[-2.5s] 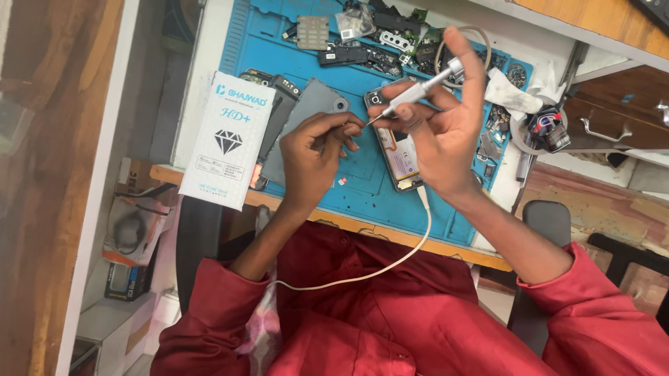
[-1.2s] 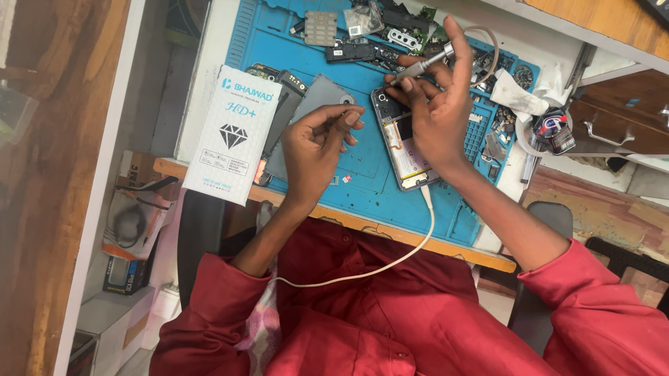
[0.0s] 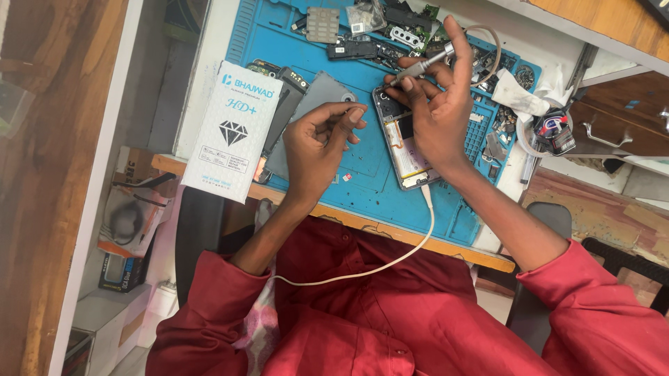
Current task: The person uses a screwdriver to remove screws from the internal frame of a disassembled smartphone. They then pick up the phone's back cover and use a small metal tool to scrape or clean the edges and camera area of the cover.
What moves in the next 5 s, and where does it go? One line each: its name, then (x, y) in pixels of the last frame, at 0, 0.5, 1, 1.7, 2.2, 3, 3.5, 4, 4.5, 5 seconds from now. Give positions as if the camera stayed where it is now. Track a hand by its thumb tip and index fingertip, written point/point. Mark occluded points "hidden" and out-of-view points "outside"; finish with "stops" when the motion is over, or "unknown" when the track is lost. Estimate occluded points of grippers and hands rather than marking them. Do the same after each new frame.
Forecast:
silver precision screwdriver: (417, 69) (417, 71) (419, 69) (418, 68) (418, 69) (414, 81) (414, 83) (422, 74) (422, 67) (417, 70)
left hand: (358, 114)/(361, 107) (358, 114)/(361, 107) (357, 113)/(361, 107) (376, 131)/(378, 123) (370, 126)/(368, 119) (362, 118)/(368, 106) (361, 118)/(368, 106) (352, 112)/(355, 99) (362, 117)/(361, 107) (363, 117)/(363, 109)

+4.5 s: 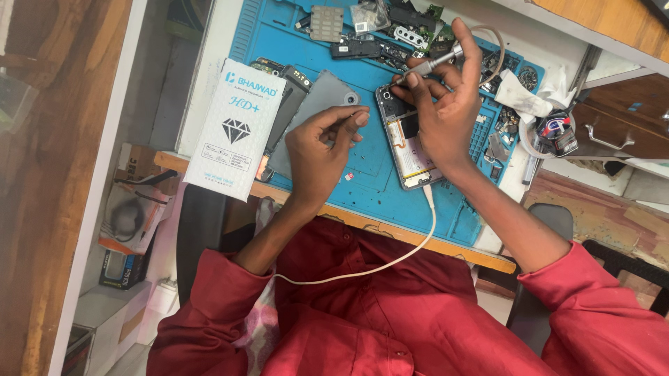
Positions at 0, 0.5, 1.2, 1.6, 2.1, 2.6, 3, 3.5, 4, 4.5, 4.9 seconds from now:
silver precision screwdriver: (424, 68) (420, 71) (398, 76) (393, 73) (393, 72) (392, 74) (426, 81) (407, 95) (438, 61) stops
left hand: (365, 118)/(363, 108) (366, 118)/(365, 109) (368, 119)/(367, 113) (368, 120)/(367, 114) (372, 130)/(378, 119) (376, 133)/(381, 122) (354, 124)/(366, 108) (354, 127)/(361, 109) (376, 133)/(374, 121) (384, 136)/(385, 127) (384, 138)/(384, 131)
right hand: (413, 76)/(459, 31) (408, 80)/(450, 35) (413, 85)/(394, 48) (397, 81)/(387, 43) (397, 82)/(387, 42) (397, 84)/(386, 46) (419, 91)/(475, 29) (403, 106)/(447, 44) (450, 60)/(471, 22) (441, 57)/(472, 22) (440, 60)/(474, 21)

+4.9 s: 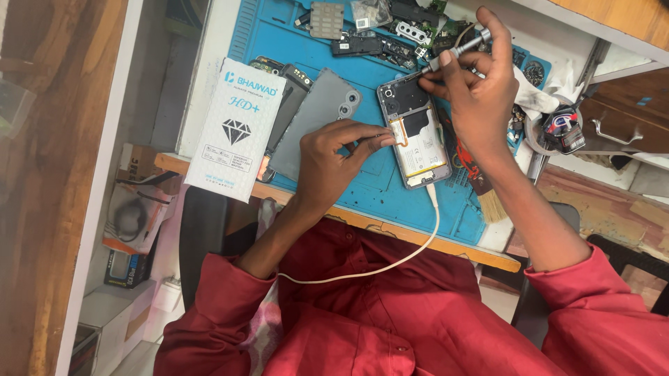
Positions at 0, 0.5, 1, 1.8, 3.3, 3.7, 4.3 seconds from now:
silver precision screwdriver: (446, 57) (446, 56) (446, 56) (449, 53) (420, 64) (425, 58) (440, 58)
left hand: (388, 139)/(387, 132) (388, 140)/(388, 133) (388, 141)/(388, 134) (389, 145)/(391, 131) (389, 141)/(389, 132) (379, 131)/(375, 120) (372, 132)/(376, 121)
right hand: (445, 57)/(481, 17) (445, 57)/(483, 15) (445, 56)/(482, 16) (442, 59)/(484, 14) (430, 70)/(410, 37) (428, 63)/(421, 28) (428, 62)/(465, 8)

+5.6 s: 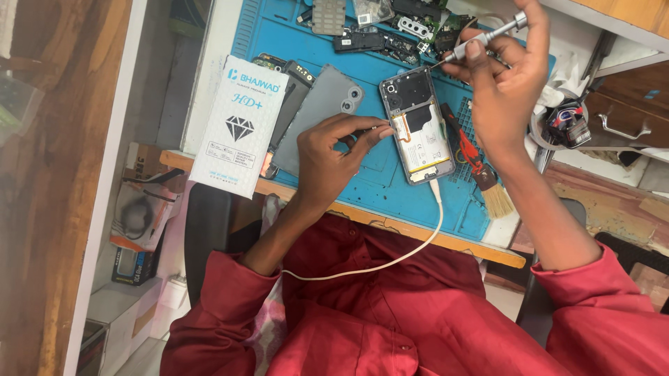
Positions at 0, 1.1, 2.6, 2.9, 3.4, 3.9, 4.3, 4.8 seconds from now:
silver precision screwdriver: (473, 44) (466, 48) (445, 45) (449, 41) (444, 46) (443, 41) (444, 44) (445, 49)
right hand: (470, 41)/outside (460, 48)/(501, 10) (436, 58)/(448, 14) (443, 52)/outside (443, 55)/(451, 12) (450, 51)/(445, 5) (429, 58)/(450, 8) (452, 54)/(446, 17)

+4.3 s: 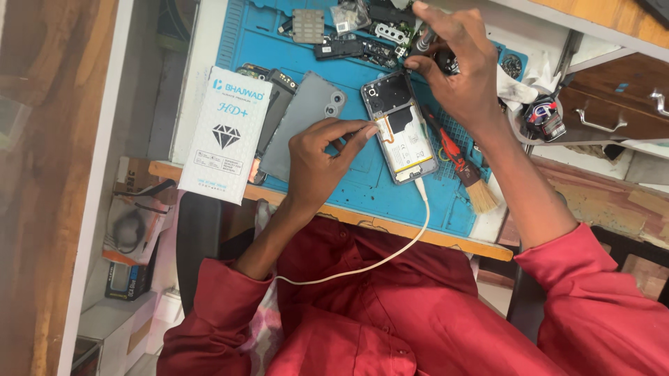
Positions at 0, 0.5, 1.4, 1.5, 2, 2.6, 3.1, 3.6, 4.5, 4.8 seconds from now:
silver precision screwdriver: (420, 45) (421, 49) (422, 68) (409, 85) (399, 96) (400, 103) (397, 108) (455, 47) (453, 50) (448, 52)
left hand: (372, 131)/(371, 122) (370, 131)/(369, 124) (369, 132)/(369, 125) (368, 132)/(369, 124) (369, 135)/(367, 125) (367, 135)/(365, 125) (364, 134)/(365, 125) (365, 140)/(357, 144) (376, 145)/(333, 160) (377, 145)/(333, 166)
right hand: (408, 59)/(422, 10) (428, 54)/(418, 18) (430, 73)/(468, 15) (414, 90)/(447, 30) (399, 105)/(427, 46) (399, 111)/(427, 58) (398, 114)/(422, 63) (455, 54)/(498, 2) (448, 54)/(480, 9) (444, 54)/(473, 10)

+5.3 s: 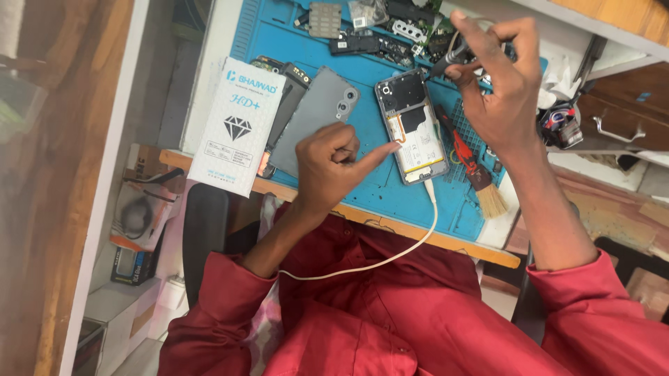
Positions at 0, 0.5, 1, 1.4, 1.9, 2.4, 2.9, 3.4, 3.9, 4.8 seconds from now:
silver precision screwdriver: (447, 60) (413, 78) (387, 89) (421, 73) (389, 114) (384, 115) (370, 138) (351, 162) (376, 125) (375, 128)
white Bhajwad screen protector packet: (237, 126) (237, 126) (237, 126) (237, 126) (231, 115) (227, 117) (227, 122) (226, 119) (226, 119) (220, 116)
left hand: (391, 146)/(336, 162) (639, 249)/outside (508, 218)/(542, 208) (330, 92)/(318, 101) (350, 123)/(341, 69) (346, 131)/(340, 81) (345, 130)/(339, 90) (338, 143)/(340, 102) (338, 131)/(333, 89) (328, 131)/(330, 83)
right hand: (456, 62)/(459, 20) (410, 91)/(407, 48) (404, 100)/(381, 65) (415, 77)/(446, 35) (402, 122)/(387, 72) (396, 122)/(380, 73) (379, 143)/(356, 100) (359, 169)/(336, 127) (375, 131)/(380, 75) (373, 136)/(378, 82)

